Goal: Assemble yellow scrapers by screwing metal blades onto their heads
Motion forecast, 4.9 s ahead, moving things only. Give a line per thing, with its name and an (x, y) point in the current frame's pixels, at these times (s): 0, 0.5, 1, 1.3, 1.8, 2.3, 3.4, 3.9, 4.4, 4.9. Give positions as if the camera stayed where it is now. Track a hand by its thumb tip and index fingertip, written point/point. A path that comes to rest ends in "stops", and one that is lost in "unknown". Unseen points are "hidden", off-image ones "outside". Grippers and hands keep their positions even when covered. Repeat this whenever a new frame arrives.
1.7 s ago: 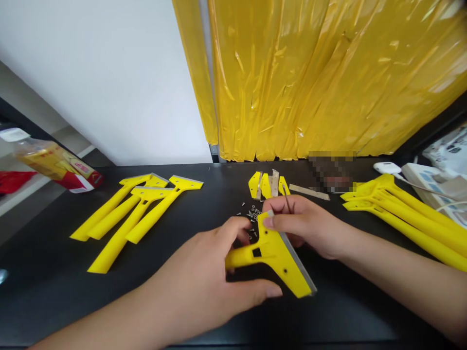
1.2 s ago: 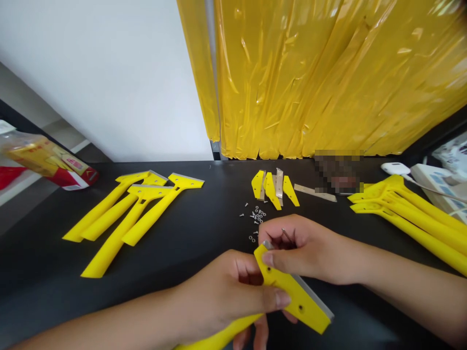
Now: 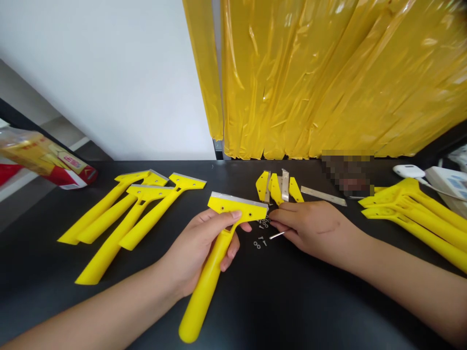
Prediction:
yellow scraper with metal blade: (217, 255) (217, 262) (224, 262) (226, 265) (228, 265) (226, 266) (215, 255) stops
small screwdriver with dark handle: (281, 233) (291, 221) (308, 202) (303, 210) (300, 208) (293, 214) (280, 199) (288, 222) (291, 232) (289, 234)
left hand: (242, 208)/(249, 231) (243, 212)/(252, 237) (250, 220)/(257, 243) (253, 222)/(257, 233) (256, 224)/(261, 229) (253, 222)/(262, 235) (238, 209)/(237, 232) stops
right hand: (278, 223)/(272, 224) (270, 222)/(272, 230) (280, 208)/(285, 241) (269, 230)/(274, 232) (264, 231)/(273, 237) (259, 226)/(274, 238) (280, 200)/(275, 202) (285, 222)/(281, 226) (288, 234)/(283, 239) (286, 236)/(281, 241)

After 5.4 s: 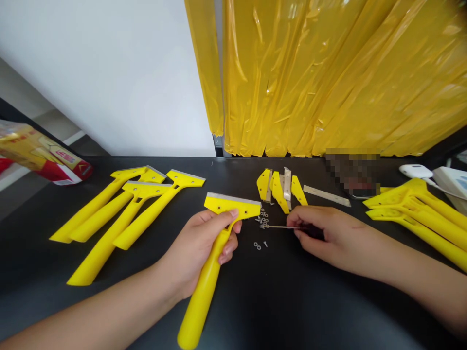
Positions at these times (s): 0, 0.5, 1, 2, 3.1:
yellow scraper with metal blade: (214, 258) (214, 257) (214, 257) (214, 256) (226, 269)
small screwdriver with dark handle: (300, 228) (310, 223) (316, 219) (304, 241) (327, 227)
left hand: (239, 209)/(238, 232) (240, 209)/(238, 232) (239, 209)/(238, 232) (239, 208)/(238, 232) (253, 226)/(253, 256)
right hand: (296, 234)/(289, 234) (301, 229)/(295, 224) (315, 223)/(310, 218) (307, 250)/(297, 246) (326, 236)/(323, 227)

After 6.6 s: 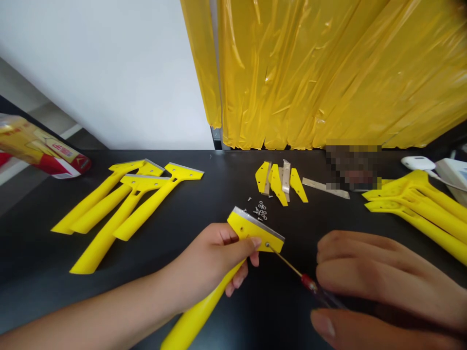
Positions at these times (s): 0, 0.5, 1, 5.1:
small screwdriver with dark handle: (309, 284) hidden hidden (313, 252)

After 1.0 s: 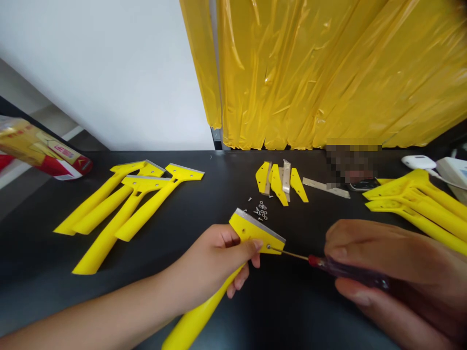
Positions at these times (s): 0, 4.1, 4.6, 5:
yellow scraper with metal blade: (228, 279) (230, 274) (229, 273) (225, 269)
small screwdriver with dark handle: hidden (314, 252) (303, 244) (297, 239)
left hand: (265, 241)/(257, 267) (261, 235)/(255, 263) (260, 234)/(255, 262) (257, 228)/(251, 253)

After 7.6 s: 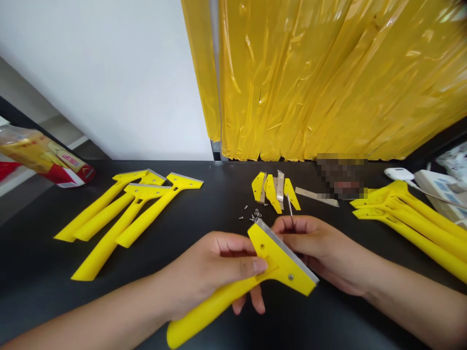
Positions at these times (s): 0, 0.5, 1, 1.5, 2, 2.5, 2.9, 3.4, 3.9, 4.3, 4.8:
yellow scraper with metal blade: (239, 287) (236, 284) (238, 284) (235, 286) (220, 245) (214, 238) stops
small screwdriver with dark handle: (291, 212) (293, 223) (294, 223) (291, 219) (287, 201) (283, 211) (282, 202) (298, 232) (286, 220) stops
small silver screw: (290, 277) (286, 274) (288, 273) (285, 267) (256, 210) (247, 206) (243, 203) stops
left hand: (273, 263)/(280, 272) (272, 260)/(272, 275) (270, 250)/(267, 261) (267, 243)/(261, 261) (231, 205)/(231, 208) (227, 199)/(226, 203) (224, 196)/(221, 204) (224, 195)/(220, 203) (225, 195)/(220, 204) stops
right hand: (271, 238)/(274, 243) (278, 237)/(261, 243) (275, 242)/(267, 245) (269, 238)/(275, 251) (283, 206)/(291, 208) (287, 219)/(272, 218) (304, 217)/(282, 209) (295, 243)/(283, 240) (285, 208)/(285, 217) stops

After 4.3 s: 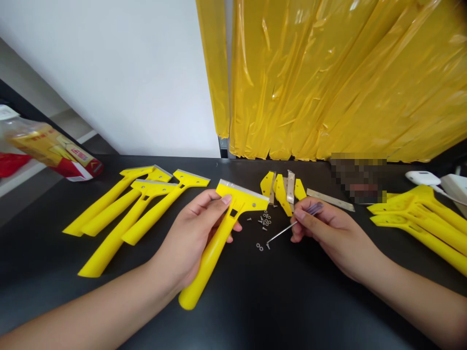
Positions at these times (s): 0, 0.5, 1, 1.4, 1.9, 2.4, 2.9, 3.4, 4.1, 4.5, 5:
yellow scraper with metal blade: (218, 238) (219, 239) (224, 247) (238, 272) (241, 279) (241, 277) (241, 278) (241, 278) (238, 282) (234, 274) (233, 271)
small screwdriver with dark handle: (298, 222) (299, 222) (314, 221) (324, 223) (319, 224) (321, 228) (320, 229) (321, 229) (300, 261) (304, 254) (309, 242)
small silver screw: (254, 205) (254, 204) (260, 214) (285, 257) (291, 268) (290, 265) (288, 266) (289, 270) (284, 263) (278, 251) (277, 247)
small silver screw: (268, 246) (270, 246) (277, 243) (266, 235) (264, 238) (264, 239) (265, 242) (265, 243) (261, 238) (258, 235) (257, 231)
left hand: (234, 197)/(228, 206) (234, 198)/(227, 208) (240, 204)/(238, 213) (264, 231)/(268, 238) (267, 237)/(273, 244) (266, 237)/(270, 243) (269, 238)/(270, 250) (269, 240)/(270, 251) (271, 241)/(273, 252) (263, 233)/(268, 242) (265, 232)/(263, 243)
right hand: (296, 210)/(295, 218) (297, 209)/(296, 218) (313, 209)/(311, 220) (330, 220)/(324, 222) (324, 222)/(318, 222) (322, 227)/(317, 227) (320, 230)/(317, 230) (322, 225)/(318, 225) (314, 277)/(301, 283) (308, 274)/(314, 274) (346, 268)/(314, 243)

